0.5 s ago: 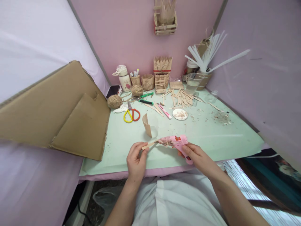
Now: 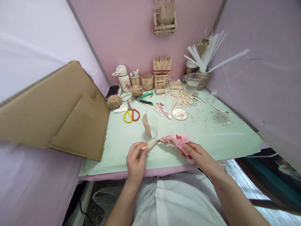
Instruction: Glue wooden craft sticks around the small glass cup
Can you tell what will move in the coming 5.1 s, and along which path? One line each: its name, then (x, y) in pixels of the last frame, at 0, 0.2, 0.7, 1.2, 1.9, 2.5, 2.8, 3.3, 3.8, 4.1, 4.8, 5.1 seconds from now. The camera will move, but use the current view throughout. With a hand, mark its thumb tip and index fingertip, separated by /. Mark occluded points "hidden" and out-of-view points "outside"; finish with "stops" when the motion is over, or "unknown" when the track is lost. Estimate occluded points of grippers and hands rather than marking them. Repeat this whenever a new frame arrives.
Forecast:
pink hot glue gun: (179, 142) (179, 142) (185, 137) (215, 130) (214, 133) stops
wooden craft stick: (150, 144) (150, 144) (150, 144) (149, 145) (157, 143) (156, 134) (153, 134) (152, 134) (151, 131) stops
left hand: (146, 148)/(147, 144) (146, 148)/(147, 144) (145, 148)/(147, 145) (144, 148)/(146, 145) (154, 150)/(159, 144) (148, 138)/(150, 114) (150, 139)/(150, 117) (150, 139)/(151, 118) (152, 139)/(152, 119) stops
right hand: (181, 143)/(182, 154) (181, 142)/(182, 154) (186, 140)/(184, 147) (213, 133)/(219, 131) (157, 147)/(156, 150) (160, 129)/(159, 131) (155, 128)/(155, 131) (153, 127)/(154, 129) (153, 127)/(153, 129) (153, 125)/(153, 128) (153, 125)/(151, 127) (155, 128)/(151, 124)

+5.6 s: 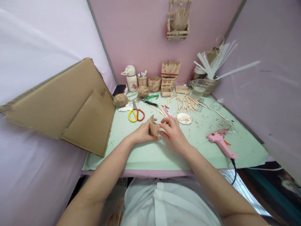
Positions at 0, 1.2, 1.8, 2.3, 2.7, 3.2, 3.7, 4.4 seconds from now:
right hand: (160, 129)/(157, 128) (161, 130)/(158, 128) (161, 129)/(158, 129) (156, 138)/(160, 118) (158, 136)/(162, 121) (157, 137)/(162, 125) (160, 133)/(167, 115) (170, 128)/(171, 119)

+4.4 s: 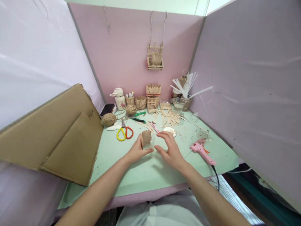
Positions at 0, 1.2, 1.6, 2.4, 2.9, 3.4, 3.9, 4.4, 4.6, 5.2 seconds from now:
pink hot glue gun: (201, 151) (201, 151) (201, 151) (198, 148) (200, 148) (191, 150) (169, 164) stops
wooden craft stick: hidden (174, 121) (155, 159) (142, 163) (140, 164) (141, 163) (143, 164) stops
left hand: (154, 149)/(149, 134) (132, 133)/(131, 128) (149, 158)/(147, 153) (136, 162)/(134, 160) (134, 166)/(132, 164) (136, 166)/(135, 164) (138, 167)/(138, 166) unknown
right hand: (156, 144)/(157, 135) (176, 124)/(177, 128) (164, 165)/(164, 169) (192, 152)/(195, 146) (196, 151)/(203, 150) (190, 154)/(184, 155) (173, 165)/(166, 175) (171, 165)/(166, 177) (171, 165)/(167, 176) (171, 165)/(168, 177)

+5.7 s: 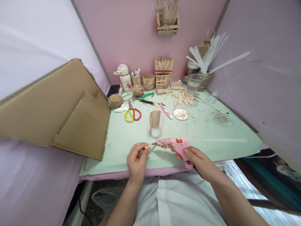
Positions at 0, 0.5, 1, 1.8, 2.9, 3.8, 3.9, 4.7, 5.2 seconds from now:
pink hot glue gun: (178, 146) (178, 146) (180, 144) (181, 143) (215, 131) (216, 133) stops
wooden craft stick: (151, 145) (151, 145) (151, 145) (152, 145) (152, 144) (156, 137) (162, 137) (158, 133) (156, 131)
left hand: (147, 147)/(148, 146) (147, 147)/(148, 146) (147, 147)/(147, 146) (147, 147)/(147, 146) (147, 147)/(147, 146) (150, 132)/(148, 121) (149, 125)/(145, 105) (159, 126)/(157, 111) (158, 128)/(157, 112)
right hand: (182, 147)/(178, 158) (181, 147)/(180, 158) (183, 145)/(182, 157) (183, 144)/(181, 153) (213, 133)/(219, 129) (161, 137)/(160, 139) (165, 134)/(164, 135) (163, 128)/(160, 129) (159, 127)/(157, 127)

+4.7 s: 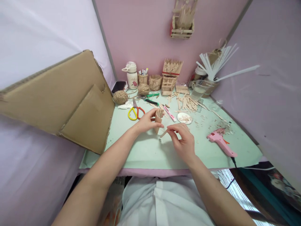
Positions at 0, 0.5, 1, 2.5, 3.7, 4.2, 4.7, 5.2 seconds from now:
wooden craft stick: (164, 134) (161, 131) (159, 132) (160, 127) stops
left hand: (164, 127)/(163, 112) (163, 129)/(163, 113) (162, 130)/(163, 114) (160, 133)/(164, 118) (161, 133)/(163, 120) stops
right hand: (169, 130)/(166, 130) (165, 128)/(162, 128) (164, 127)/(161, 127) (164, 124)/(161, 124) stops

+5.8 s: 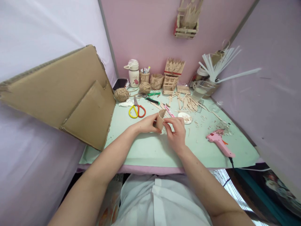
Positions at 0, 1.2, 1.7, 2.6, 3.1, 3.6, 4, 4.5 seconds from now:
wooden craft stick: hidden hidden hidden hidden hidden hidden (184, 102) (181, 138)
left hand: (161, 133)/(162, 122) (161, 134)/(164, 115) (161, 134)/(163, 110) (164, 135)/(164, 117) (163, 136)/(164, 113) (163, 135)/(163, 114) (159, 116)/(156, 102) (165, 145)/(174, 144)
right hand: (165, 122)/(163, 121) (159, 129)/(166, 116) (165, 124)/(172, 114) (187, 119)/(185, 117) (188, 101)/(188, 102) (178, 102)/(181, 100) (183, 102)/(183, 105) (182, 137)/(179, 134)

